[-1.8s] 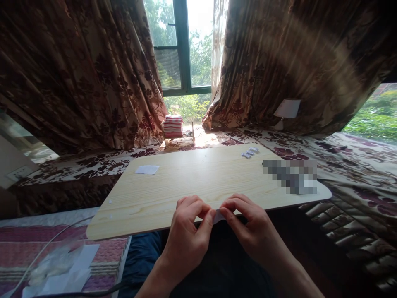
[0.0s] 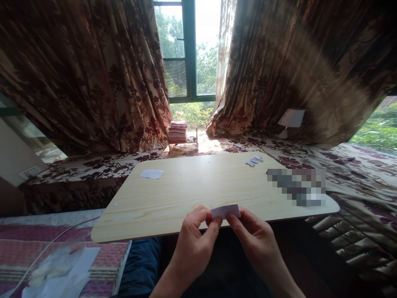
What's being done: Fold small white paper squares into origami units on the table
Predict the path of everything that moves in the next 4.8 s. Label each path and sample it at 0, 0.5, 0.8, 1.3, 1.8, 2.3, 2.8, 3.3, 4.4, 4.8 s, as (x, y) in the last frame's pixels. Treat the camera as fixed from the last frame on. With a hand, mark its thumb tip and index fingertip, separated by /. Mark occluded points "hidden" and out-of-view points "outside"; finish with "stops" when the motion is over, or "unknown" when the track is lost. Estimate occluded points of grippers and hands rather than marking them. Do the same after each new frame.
small white paper square with creases: (225, 212) (194, 201) (221, 211) (226, 216) (230, 212) (213, 218) (218, 226) (213, 213) (225, 225) (226, 221)
left hand: (219, 216)/(221, 229) (198, 209)/(198, 223) (218, 215)/(218, 230) (221, 211)/(221, 228) (213, 206)/(214, 212) (203, 213)/(204, 227) (213, 218)/(213, 233) (201, 209)/(201, 221) (213, 211)/(220, 221) (215, 214)/(222, 229)
right hand: (227, 215)/(222, 216) (257, 203)/(254, 209) (230, 207)/(224, 212) (224, 208)/(221, 216) (236, 206)/(233, 208) (251, 204)/(251, 214) (218, 215)/(220, 227) (239, 210)/(233, 209) (234, 219)/(229, 216) (234, 214)/(228, 217)

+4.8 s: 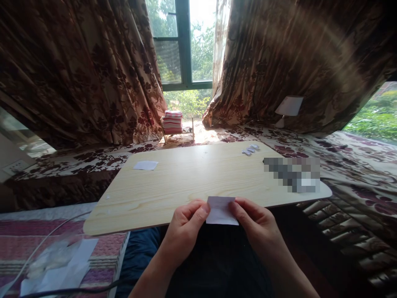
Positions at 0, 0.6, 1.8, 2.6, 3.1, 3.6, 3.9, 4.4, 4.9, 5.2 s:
small white paper square with creases: (221, 210) (223, 207) (218, 204) (214, 207) (209, 213) (219, 203) (221, 197) (220, 184) (223, 170) (223, 155)
left hand: (210, 204)/(217, 219) (213, 215)/(216, 230) (209, 202)/(216, 204) (207, 205)/(209, 201) (206, 211)/(215, 210) (206, 209)/(211, 220) (200, 194)/(203, 199) (201, 181)/(203, 190) (211, 150)/(212, 151) (215, 125)/(216, 130)
right hand: (229, 203)/(223, 206) (230, 201)/(225, 205) (227, 200)/(223, 207) (223, 202)/(224, 194) unknown

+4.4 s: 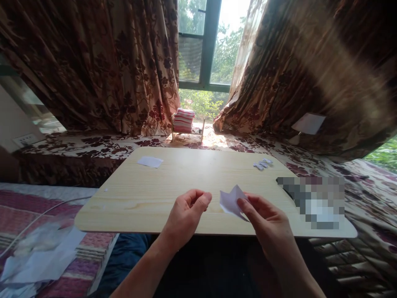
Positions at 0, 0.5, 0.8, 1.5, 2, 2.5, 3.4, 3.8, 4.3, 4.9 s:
small white paper square with creases: (234, 203) (236, 185) (239, 167) (205, 165) (208, 172) (204, 173) (205, 173) (205, 172) stops
left hand: (213, 196)/(213, 206) (226, 159)/(227, 161) (233, 133)/(232, 138) (203, 165)/(206, 169) (207, 165)/(205, 172) (206, 166)/(202, 172) (202, 169)/(206, 171) (202, 169)/(206, 171) (204, 165)/(206, 170) (205, 161)/(205, 167)
right hand: (237, 200)/(233, 198) (246, 179)/(244, 180) (248, 158)/(244, 163) (210, 156)/(209, 162) (210, 165)/(208, 167) (213, 171)/(204, 165) (215, 171)/(206, 167) stops

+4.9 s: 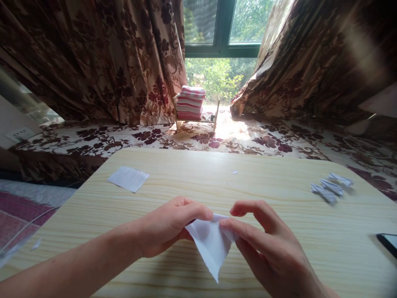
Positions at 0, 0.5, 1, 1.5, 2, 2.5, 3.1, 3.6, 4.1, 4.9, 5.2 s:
small white paper square with creases: (213, 243) (211, 247) (222, 218) (236, 229) (242, 234) (244, 226) (241, 222) (243, 218) (242, 217) (238, 220) (248, 234)
left hand: (218, 218)/(216, 235) (219, 223)/(214, 239) (223, 196)/(233, 212) (239, 206)/(242, 224) (240, 210)/(247, 226) (243, 224)/(241, 240) (239, 219)/(239, 235) (241, 219)/(243, 229) (242, 220)/(239, 234) (235, 209)/(239, 227) (242, 221)/(254, 239)
right hand: (241, 230)/(224, 227) (240, 232)/(220, 226) (251, 206)/(239, 203) (248, 211)/(238, 210) (250, 208)/(240, 212) (253, 204)/(249, 200) (249, 206)/(249, 201) (250, 207)/(246, 212) (250, 208)/(245, 214) (253, 203)/(246, 206) (247, 213)/(236, 213)

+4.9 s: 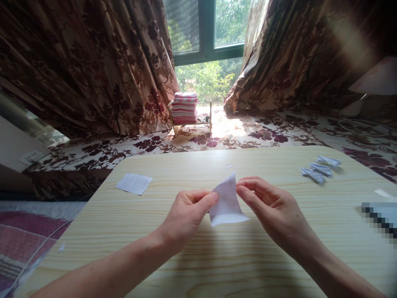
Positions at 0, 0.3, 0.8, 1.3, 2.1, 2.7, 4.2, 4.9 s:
small white paper square with creases: (226, 203) (233, 212) (235, 219) (238, 212) (232, 221) (226, 215) (222, 222) (217, 222)
left hand: (222, 194)/(228, 209) (228, 202)/(240, 216) (227, 204)/(231, 229) (229, 201)/(227, 229) (236, 206)/(231, 223) (232, 204)/(226, 213) (213, 202)/(204, 220) (213, 198)/(215, 214)
right hand: (237, 187)/(233, 192) (229, 194)/(224, 198) (232, 193)/(233, 205) (245, 179)/(237, 189) outside (383, 253)/(351, 216) (217, 200)/(214, 201) (219, 205)/(208, 203)

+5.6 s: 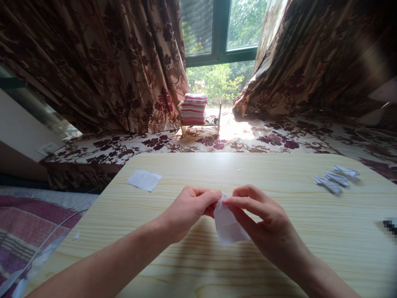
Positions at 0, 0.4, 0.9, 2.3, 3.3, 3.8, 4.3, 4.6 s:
small white paper square with creases: (229, 223) (230, 216) (234, 223) (239, 235) (238, 201) (234, 212) (228, 211) (229, 211)
left hand: (227, 196)/(227, 213) (223, 193)/(227, 210) (226, 196)/(224, 215) (229, 212)/(219, 226) (235, 199)/(237, 214) (230, 201)/(227, 220) (229, 199)/(231, 216) (227, 201)/(229, 216)
right hand: (234, 208)/(220, 205) (235, 202)/(227, 195) (233, 201)/(234, 217) (228, 208)/(232, 222) (242, 191)/(230, 195) (235, 201)/(228, 201) (243, 205)/(228, 202) (243, 205)/(231, 205)

